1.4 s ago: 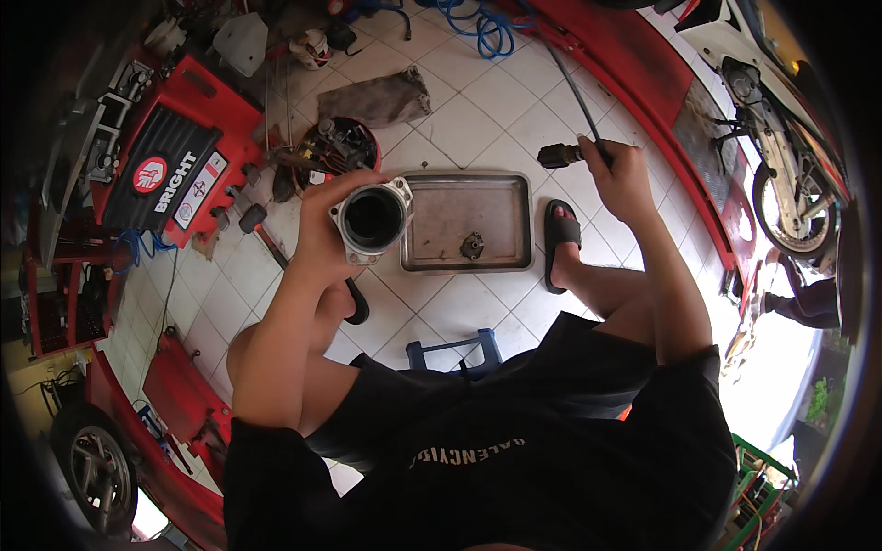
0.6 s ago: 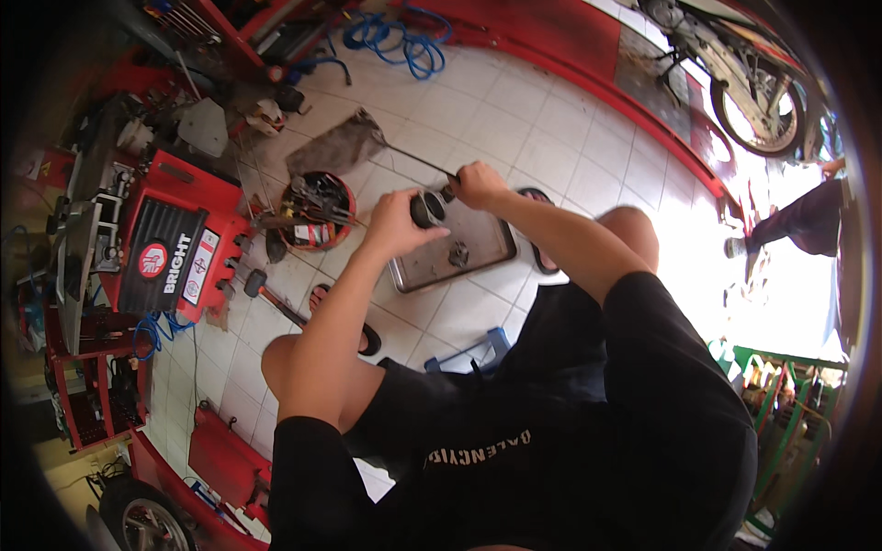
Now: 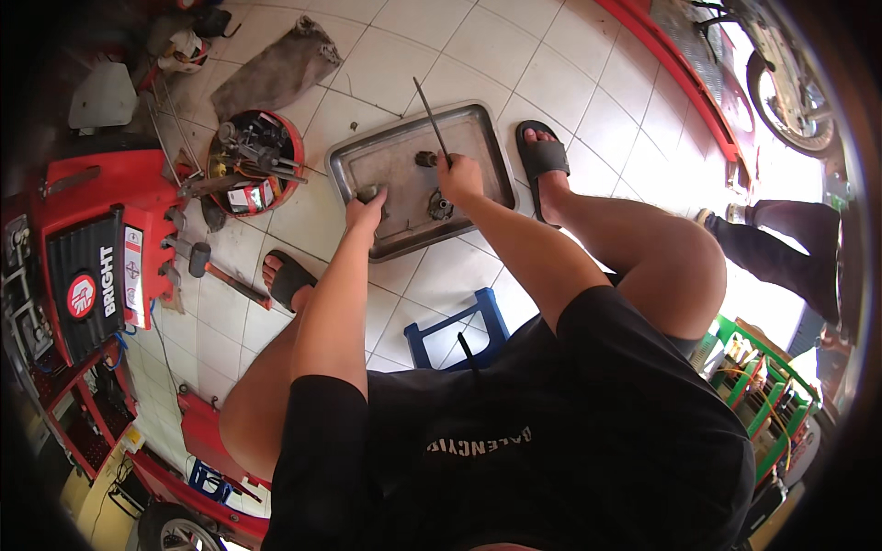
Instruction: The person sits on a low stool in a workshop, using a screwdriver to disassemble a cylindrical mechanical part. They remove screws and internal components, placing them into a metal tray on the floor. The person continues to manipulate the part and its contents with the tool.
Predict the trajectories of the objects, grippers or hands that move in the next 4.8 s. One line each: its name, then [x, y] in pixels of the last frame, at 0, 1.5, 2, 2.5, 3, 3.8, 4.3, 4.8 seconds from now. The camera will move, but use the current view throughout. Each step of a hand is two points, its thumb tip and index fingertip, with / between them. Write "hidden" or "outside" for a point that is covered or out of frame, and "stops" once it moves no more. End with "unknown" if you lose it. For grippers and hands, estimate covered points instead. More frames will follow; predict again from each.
cylindrical metal motor housing: [368, 194] [370, 176] stops
dark motor armature: [426, 160] [398, 166] stops
long red-handled screwdriver: [440, 138] [431, 189] [439, 181] [454, 157] [538, 66] [378, 329] [375, 341] [372, 347]
round motor end cap with brushes: [440, 205] [440, 205] [439, 201] [431, 167] [251, 212] [150, 238] [146, 249] [138, 259]
left hand: [387, 191]/[371, 195] [374, 176]/[344, 182] [357, 204]/[332, 198] [346, 192]/[339, 192] [154, 176]/[239, 116] [79, 234]/[125, 197] [77, 244]/[114, 214] [71, 262]/[101, 229]
right hand: [438, 155]/[445, 166] [415, 198]/[426, 203] [431, 222]/[452, 194] [413, 178]/[431, 174] [490, 104]/[441, 12] [422, 352]/[403, 360] [410, 363]/[391, 366] [409, 372]/[392, 365]

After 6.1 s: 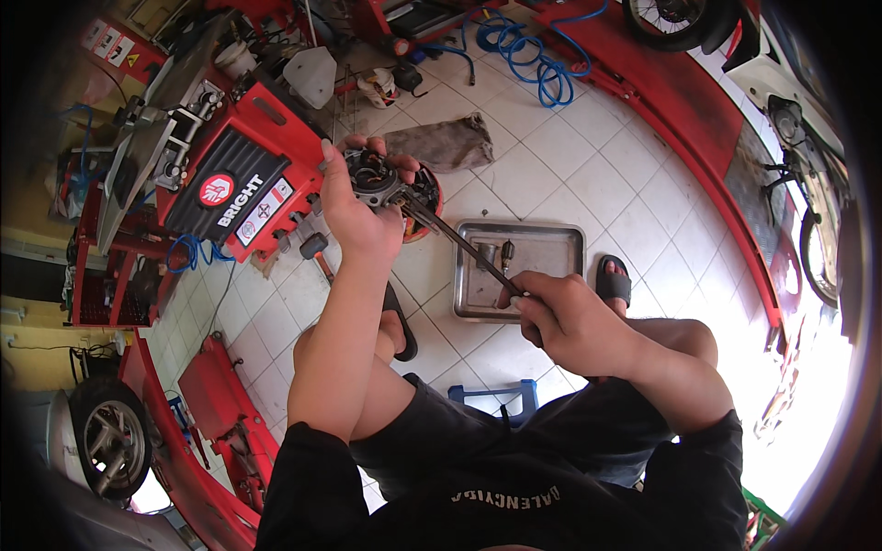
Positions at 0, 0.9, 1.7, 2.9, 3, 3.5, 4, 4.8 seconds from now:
long red-handled screwdriver: [504, 281] [493, 313] [510, 316] [498, 331] [492, 330] [502, 320] [575, 255] [511, 290]
round motor end cap with brushes: [372, 178] [397, 178] [429, 188] [438, 192] [442, 192] [450, 201] [424, 184] [400, 189]
left hand: [318, 147]/[362, 144] [342, 140]/[408, 134] [384, 147]/[437, 146] [394, 148]/[443, 151] [399, 148]/[446, 152] [412, 155]/[461, 162] [382, 148]/[433, 151] [354, 156]/[397, 153]
right hand: [521, 308]/[513, 303] [481, 342]/[502, 331] [494, 334]/[485, 326] [489, 347]/[477, 326] [490, 346]/[473, 331] [489, 325]/[498, 338] [560, 252]/[561, 270] [533, 300]/[520, 316]

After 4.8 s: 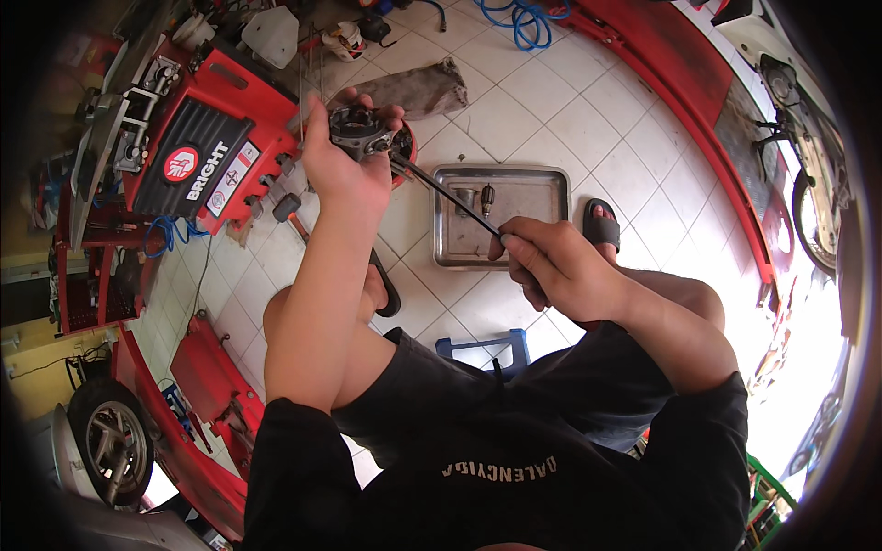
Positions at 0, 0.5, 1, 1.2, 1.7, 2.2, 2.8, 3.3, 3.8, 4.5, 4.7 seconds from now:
long red-handled screwdriver: [489, 230] [485, 228] [483, 238] [482, 244] [478, 262] [483, 212] [489, 236] [483, 228] [485, 258] [493, 248] [498, 236]
round motor end cap with brushes: [360, 129] [369, 125] [362, 129] [359, 130] [349, 130] [350, 129] [364, 125] [372, 124] [394, 134] stops
left hand: [307, 100]/[354, 92] [313, 97]/[364, 88] [306, 100]/[357, 89] [304, 102]/[353, 92] [291, 102]/[338, 86] [296, 107]/[328, 91] [315, 89]/[347, 84] [325, 87]/[359, 83] [354, 88]/[386, 93] stops
right hand: [515, 240]/[501, 259] [503, 236]/[492, 249] [495, 242]/[491, 271] [488, 241]/[487, 278] [490, 247]/[498, 287] [500, 234]/[496, 233] [477, 238]/[477, 244] [477, 227]/[468, 228] [464, 268]/[466, 253] [474, 246]/[469, 254] [479, 240]/[479, 241]

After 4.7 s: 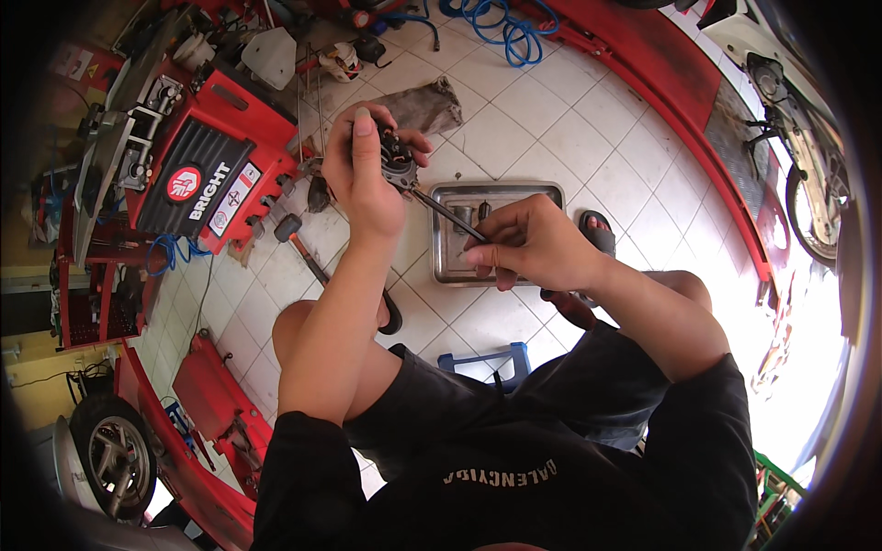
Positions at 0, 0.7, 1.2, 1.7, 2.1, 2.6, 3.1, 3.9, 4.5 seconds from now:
long red-handled screwdriver: [496, 251] [493, 262] [483, 211] [494, 211] [524, 179] [520, 236] [553, 242] [549, 287] [522, 247]
round motor end cap with brushes: [394, 157] [400, 161] [398, 163] [447, 182] [439, 170] [369, 147] [362, 137] [340, 147] [339, 135]
left hand: [360, 115]/[387, 118] [359, 118]/[393, 121] [362, 130]/[390, 132] [414, 147]/[441, 154] [397, 135]/[421, 142] [330, 132]/[360, 126] [313, 132]/[334, 121] [298, 133]/[320, 117] [295, 131]/[317, 110]
right hand: [477, 256]/[478, 257] [475, 275]/[487, 255] [476, 235]/[482, 219] [480, 219]/[468, 189] [490, 186]/[496, 176] [511, 252]/[523, 256] [513, 227]/[516, 234] [539, 301]/[541, 296] [523, 266]/[525, 263]

